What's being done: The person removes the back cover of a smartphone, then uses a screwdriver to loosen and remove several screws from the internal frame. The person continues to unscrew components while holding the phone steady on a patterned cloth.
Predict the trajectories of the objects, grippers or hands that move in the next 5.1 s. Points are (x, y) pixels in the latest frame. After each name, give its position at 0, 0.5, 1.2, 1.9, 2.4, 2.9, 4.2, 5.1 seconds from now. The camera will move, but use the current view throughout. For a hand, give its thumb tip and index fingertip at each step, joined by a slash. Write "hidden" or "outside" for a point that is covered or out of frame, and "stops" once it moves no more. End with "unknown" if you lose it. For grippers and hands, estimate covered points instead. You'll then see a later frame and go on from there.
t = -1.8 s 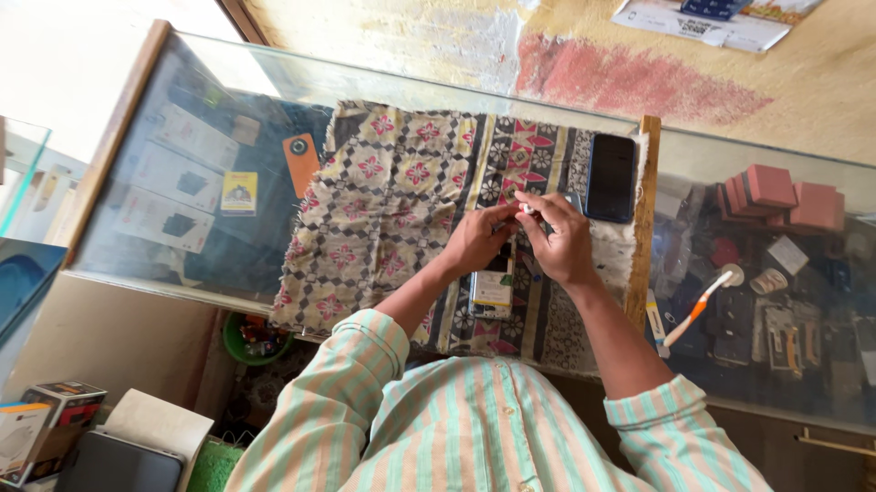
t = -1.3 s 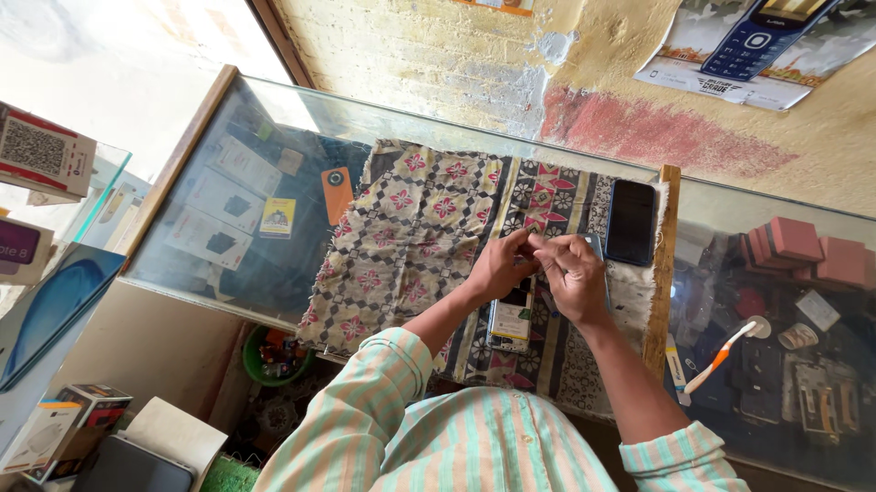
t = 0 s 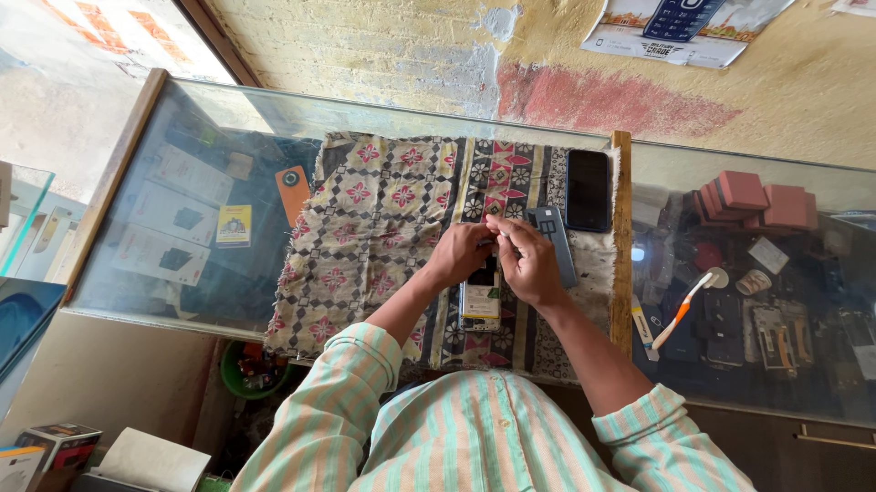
small red and white screwdriver: (490, 225) (504, 232) (557, 232) (625, 236) (523, 234) (499, 232) stops
left hand: (496, 244)/(501, 234) (484, 238)/(491, 238) (504, 240)/(487, 240) (556, 237)/(550, 241) (481, 233)/(473, 236) (477, 316)/(470, 275) (473, 288)/(467, 264) (489, 244)/(487, 230)
right hand: (501, 236)/(491, 214) (504, 231)/(499, 211) (560, 230)/(558, 217) (628, 235)/(636, 217) (522, 237)/(521, 223) (498, 234)/(496, 214) (492, 234)/(486, 220) (486, 235)/(482, 216)

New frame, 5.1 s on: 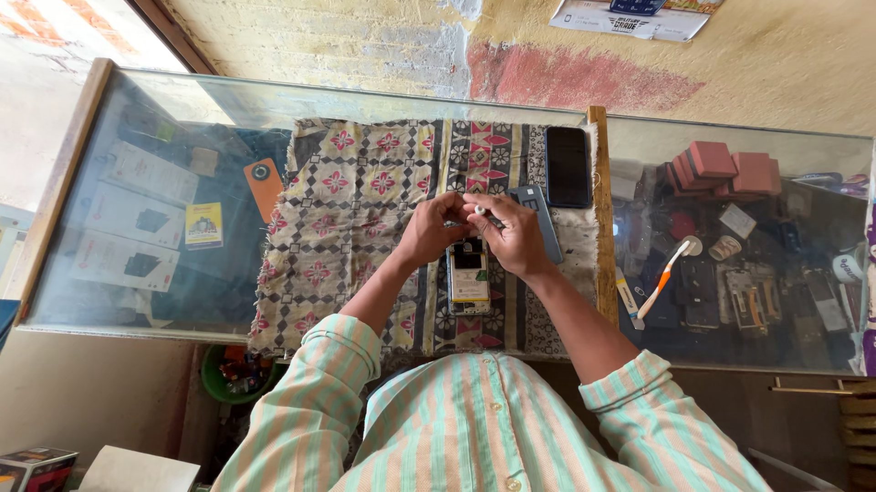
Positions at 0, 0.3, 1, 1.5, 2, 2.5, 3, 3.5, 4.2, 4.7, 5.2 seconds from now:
small red and white screwdriver: (478, 213) (473, 216) (471, 213) (482, 212) (487, 209) (471, 207) (485, 205) (494, 203) (490, 206) (475, 227) (469, 234)
left hand: (473, 227)/(470, 213) (470, 223)/(477, 213) (475, 227)/(463, 215) (453, 223)/(452, 221) (457, 232)/(450, 227) (450, 235)/(442, 226) (454, 214)/(453, 220) (448, 203)/(439, 214) (455, 258)/(442, 239) (463, 276)/(458, 239) (464, 276)/(457, 241)
right hand: (470, 218)/(465, 199) (470, 221)/(460, 205) (464, 223)/(464, 199) (482, 218)/(479, 196) (488, 212)/(487, 191) (474, 209)/(472, 186) (487, 206)/(487, 184) (495, 204)/(496, 182) (492, 206)/(494, 185) (469, 236)/(472, 232) (469, 240)/(477, 232)

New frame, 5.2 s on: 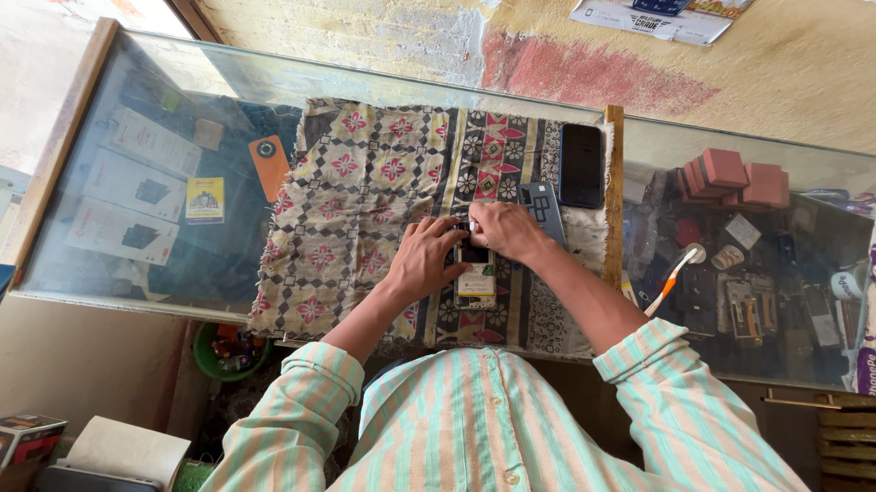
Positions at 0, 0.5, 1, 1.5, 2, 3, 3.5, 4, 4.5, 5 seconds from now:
small red and white screwdriver: (475, 227) (539, 208) (567, 197) (483, 211) (487, 198) (475, 201) (465, 202) (469, 196) (470, 194) (469, 201)
left hand: (467, 269)/(463, 233) (468, 268)/(465, 233) (464, 270)/(456, 234) (465, 289)/(458, 248) (467, 288)/(458, 247) (468, 289)/(460, 248) (467, 289)/(458, 248) (465, 286)/(459, 249) (453, 209)/(458, 200) (463, 214)/(471, 205)
right hand: (474, 232)/(483, 225) (527, 214)/(533, 216) (553, 203)/(559, 188) (473, 214)/(475, 193) (478, 198)/(482, 183) (468, 206)/(466, 190) (458, 208)/(454, 188) (465, 207)/(466, 183) (465, 199)/(464, 185) (462, 206)/(459, 188)

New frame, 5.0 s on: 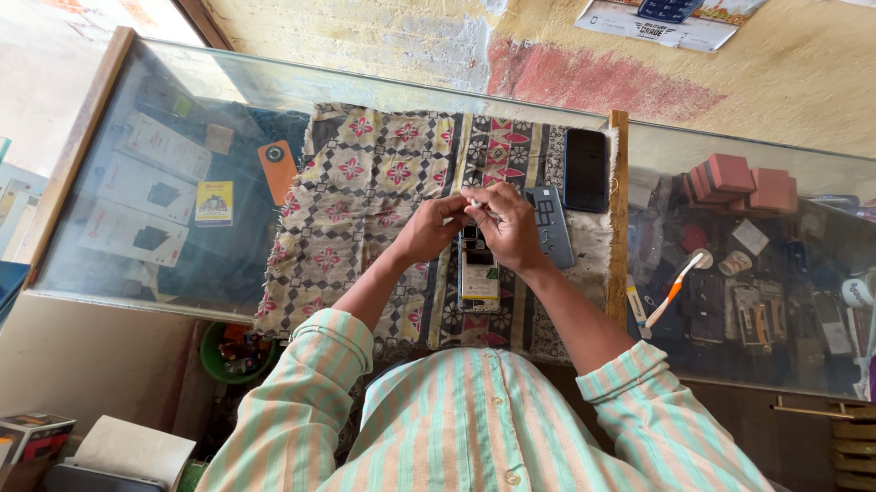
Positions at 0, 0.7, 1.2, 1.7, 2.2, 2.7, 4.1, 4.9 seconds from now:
small red and white screwdriver: (474, 205) (462, 213) (472, 209) (471, 207) (485, 198) (528, 237) hidden hidden
left hand: (468, 218)/(476, 209) (467, 224)/(463, 205) (461, 218)/(467, 206) (463, 218)/(464, 210) (455, 219)/(455, 219) (467, 211)/(451, 220) (462, 201)/(473, 208) (466, 205)/(463, 209)
right hand: (466, 210)/(463, 192) (454, 217)/(457, 200) (463, 210)/(459, 190) (461, 209)/(454, 193) (490, 196)/(483, 180) (536, 234)/(530, 216) (492, 288)/(481, 265) (493, 290)/(481, 265)

